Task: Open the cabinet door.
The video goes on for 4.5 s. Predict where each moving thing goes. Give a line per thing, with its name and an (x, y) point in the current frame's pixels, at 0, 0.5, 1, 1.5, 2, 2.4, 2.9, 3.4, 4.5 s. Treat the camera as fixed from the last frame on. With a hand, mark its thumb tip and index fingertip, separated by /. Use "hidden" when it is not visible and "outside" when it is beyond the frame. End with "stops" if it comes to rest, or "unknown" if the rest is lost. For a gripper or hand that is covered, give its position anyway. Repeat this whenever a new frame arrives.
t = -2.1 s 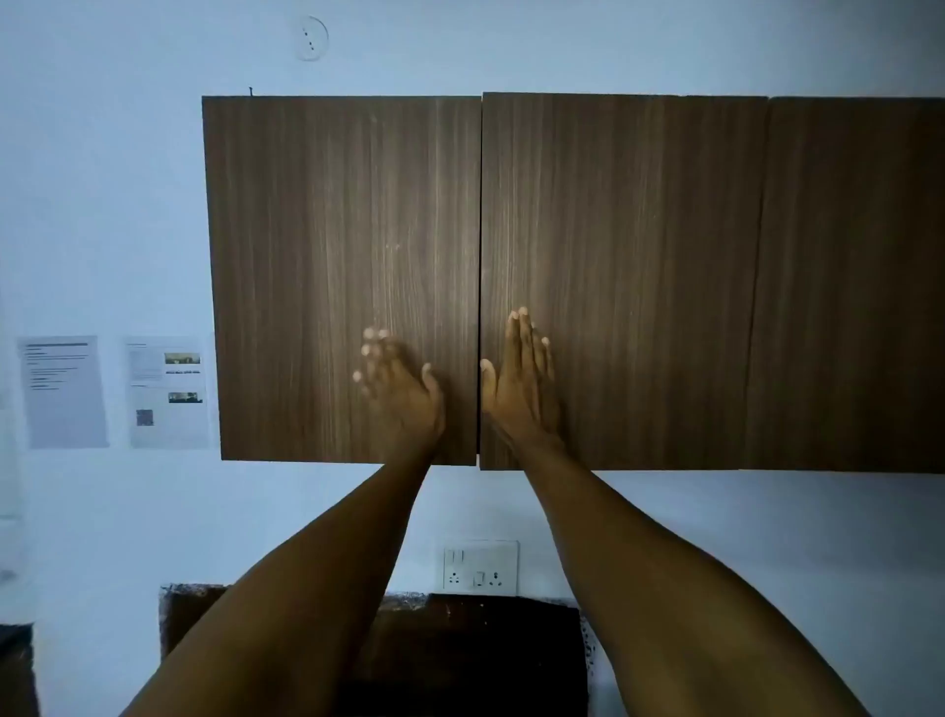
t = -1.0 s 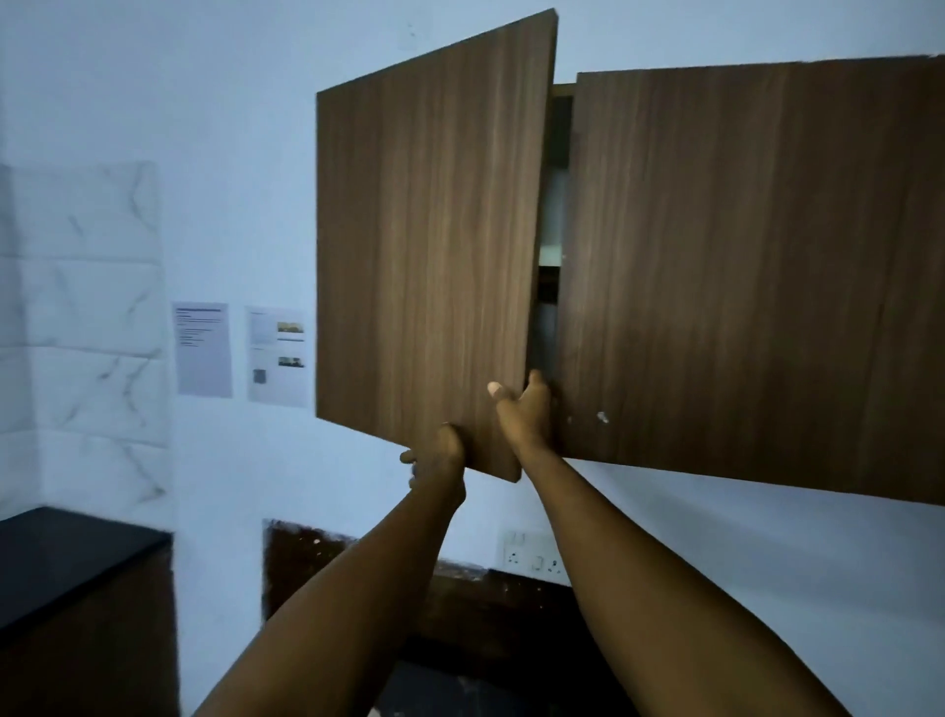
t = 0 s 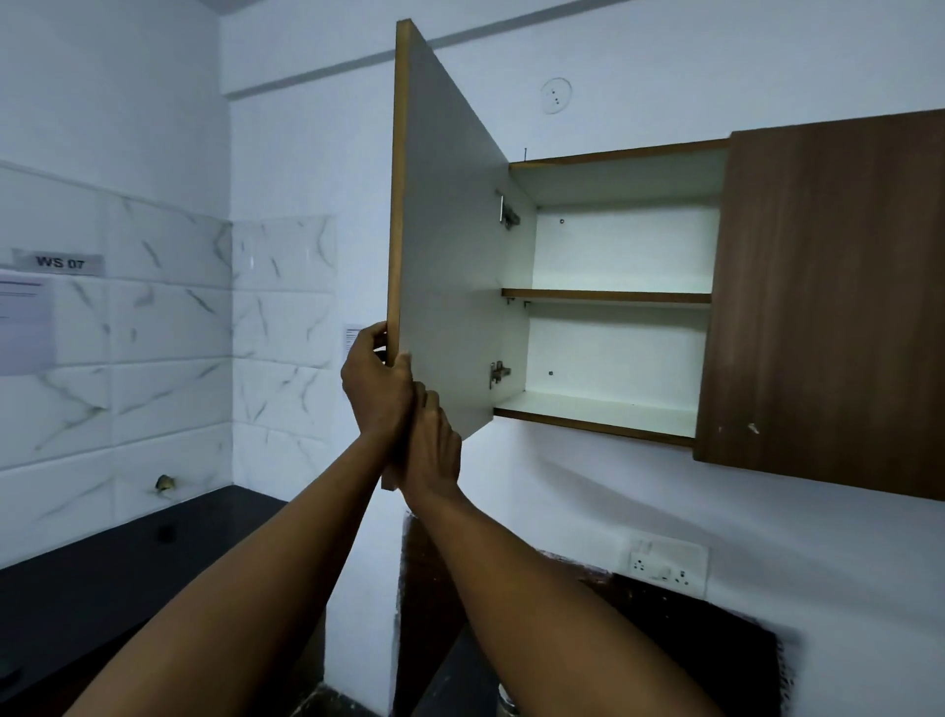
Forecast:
wooden cabinet door, left-hinged: (455, 273) (437, 272) (436, 289) stops
wooden cabinet door, right-hinged: (834, 303) (834, 303) (834, 303) (885, 304) (896, 303) (941, 300) outside outside outside
left hand: (404, 352)/(394, 328) (377, 371)/(341, 327) (546, 397)/(531, 352) (729, 383)/(703, 369) (734, 386)/(716, 383) (772, 388)/(769, 398) (910, 405)/(898, 421) outside outside
right hand: (389, 442)/(410, 398) (368, 435)/(383, 394) (586, 409)/(581, 389) (744, 388)/(749, 362) (759, 378)/(772, 348) (780, 379)/(809, 358) (903, 384)/outside outside outside

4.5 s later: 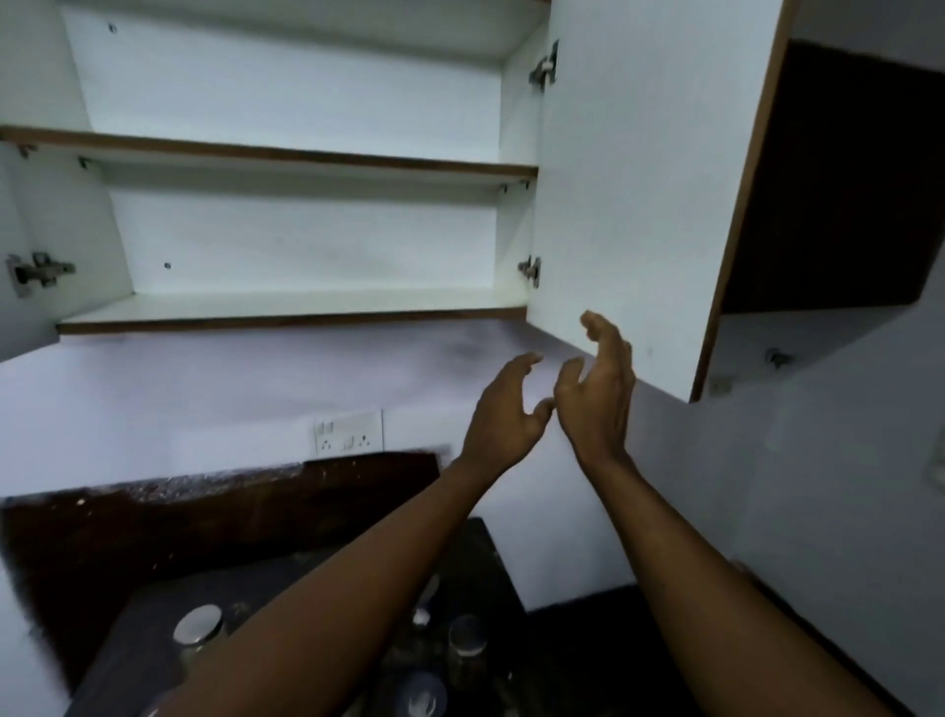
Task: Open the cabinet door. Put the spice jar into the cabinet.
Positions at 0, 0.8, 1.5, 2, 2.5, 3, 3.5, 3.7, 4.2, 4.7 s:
silver-lidded jar of brown spice pieces: (467, 650) (459, 630) (461, 557) (424, 367) (290, 267) (193, 276) (161, 273) (172, 272) stops
left hand: (551, 399)/(537, 357) (466, 618)/(462, 579) (455, 574)/(464, 543) (437, 397)/(432, 366) (292, 291)/(282, 257) (204, 297)/(189, 286) (158, 289)/(152, 286) (155, 288)/(158, 286) (159, 290)/(164, 286) (168, 302)/(147, 292)
right hand: (581, 360)/(590, 316) (464, 621)/(476, 597) (451, 580)/(469, 552) (419, 371)/(445, 341) (281, 271)/(306, 260) (206, 290)/(203, 291) (171, 280)/(184, 286) (185, 282)/(197, 285) (188, 284)/(201, 286) (171, 291)/(195, 282)

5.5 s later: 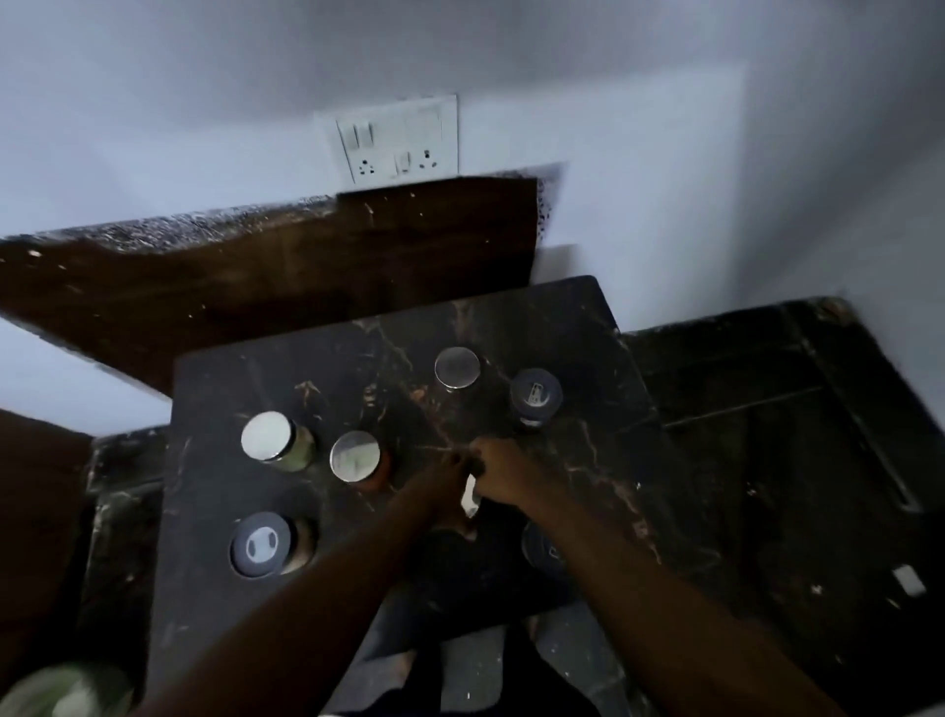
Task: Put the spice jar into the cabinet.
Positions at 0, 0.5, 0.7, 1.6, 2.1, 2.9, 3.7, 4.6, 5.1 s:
silver-lidded jar of brown spice: (467, 497) (472, 398) (466, 306) outside outside outside outside outside outside
left hand: (472, 530)/(475, 464) (492, 416)/(468, 349) (463, 318)/(442, 268) outside outside outside outside (453, 239)/(454, 176) (565, 434)/(551, 375)
right hand: (478, 491)/(471, 460) (452, 442)/(477, 367) (434, 365)/(483, 278) outside outside outside outside (454, 211)/(425, 141) (556, 432)/(564, 387)

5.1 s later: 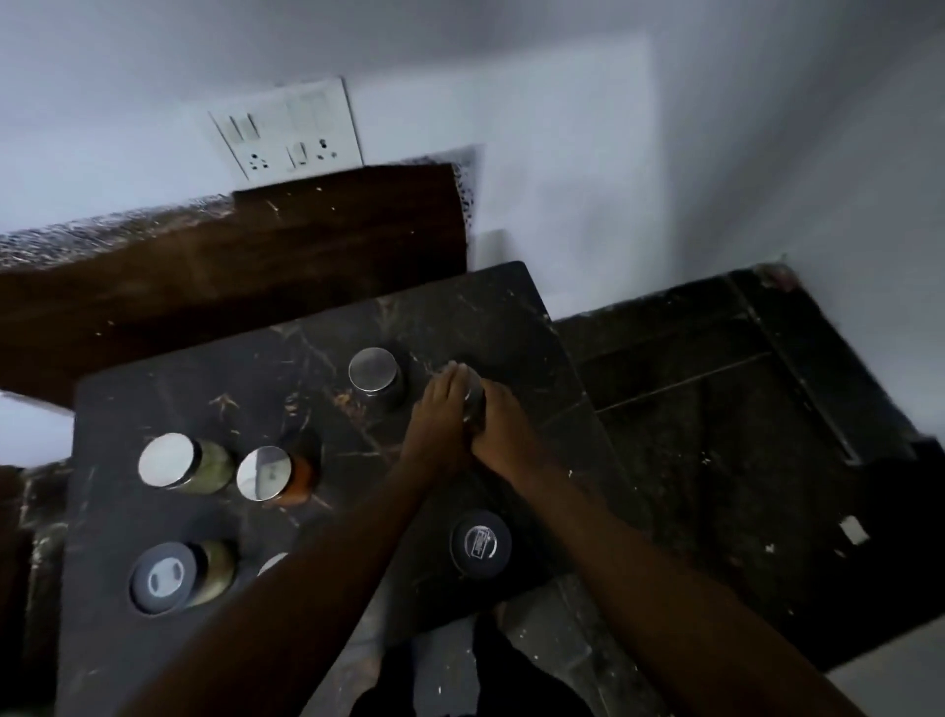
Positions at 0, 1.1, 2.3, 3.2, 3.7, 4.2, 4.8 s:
dark-lidded jar of black pepper: (468, 399) (391, 262) hidden outside outside outside outside
left hand: (480, 431)/(463, 371) (426, 281)/(375, 190) unknown
right hand: (469, 430)/(478, 383) (400, 307)/(443, 225) outside outside outside outside outside

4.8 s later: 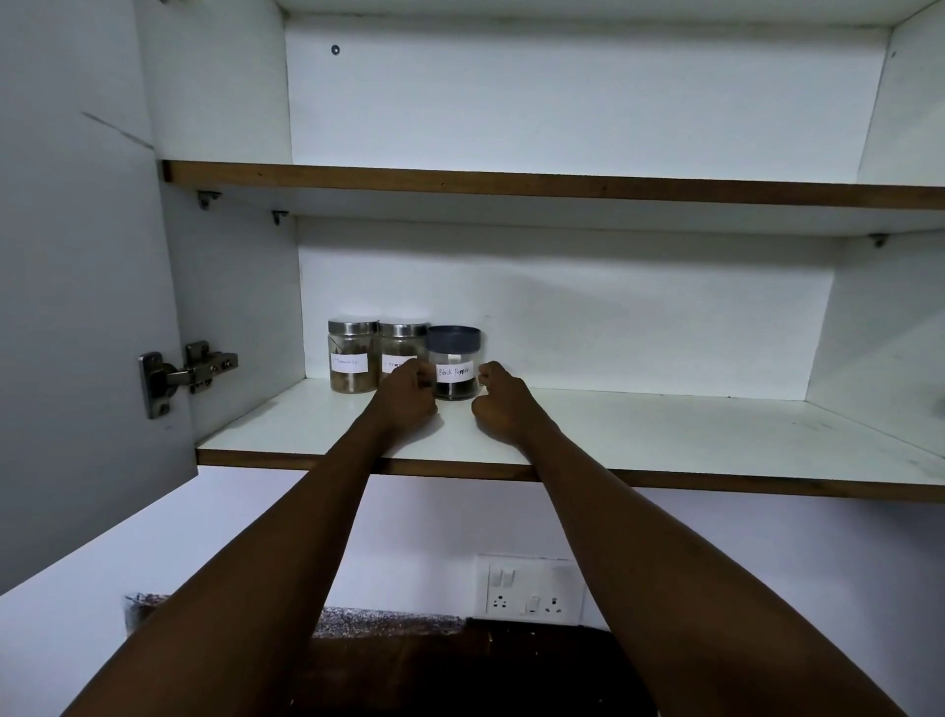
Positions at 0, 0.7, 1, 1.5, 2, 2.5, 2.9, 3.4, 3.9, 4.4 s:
left hand: (421, 410)/(436, 386) (429, 409)/(440, 383) (426, 404)/(440, 382) (429, 407)/(443, 396) (468, 422)/(465, 427) (435, 712)/(418, 618) outside outside outside outside/(388, 634)
right hand: (482, 406)/(480, 381) (481, 408)/(469, 385) (481, 407)/(469, 385) (486, 405)/(483, 393) (505, 462)/(505, 462) outside/(448, 662) outside outside outside outside/(439, 636)

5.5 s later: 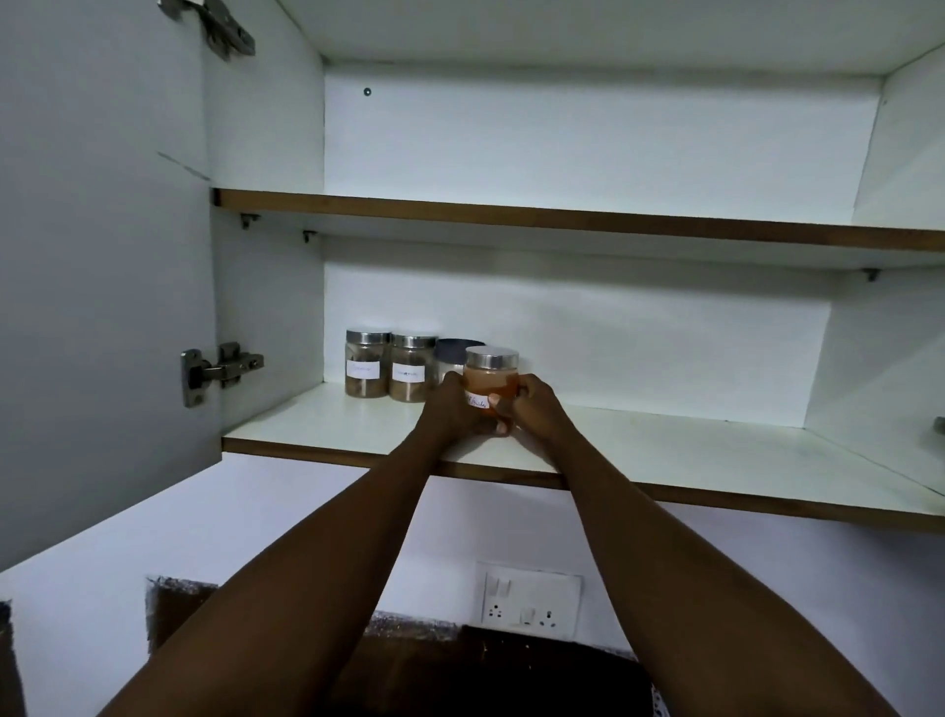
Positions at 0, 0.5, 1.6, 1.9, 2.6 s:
silver-lidded jar of orange spice: (490, 389) (523, 388) (534, 383) (534, 382) (544, 378)
left hand: (508, 429)/(472, 385) (513, 416)/(487, 397) (485, 421)/(487, 400) (485, 421)/(493, 403) (494, 419)/(504, 405)
right hand: (495, 406)/(498, 387) (514, 390)/(525, 387) (523, 390)/(525, 396) stops

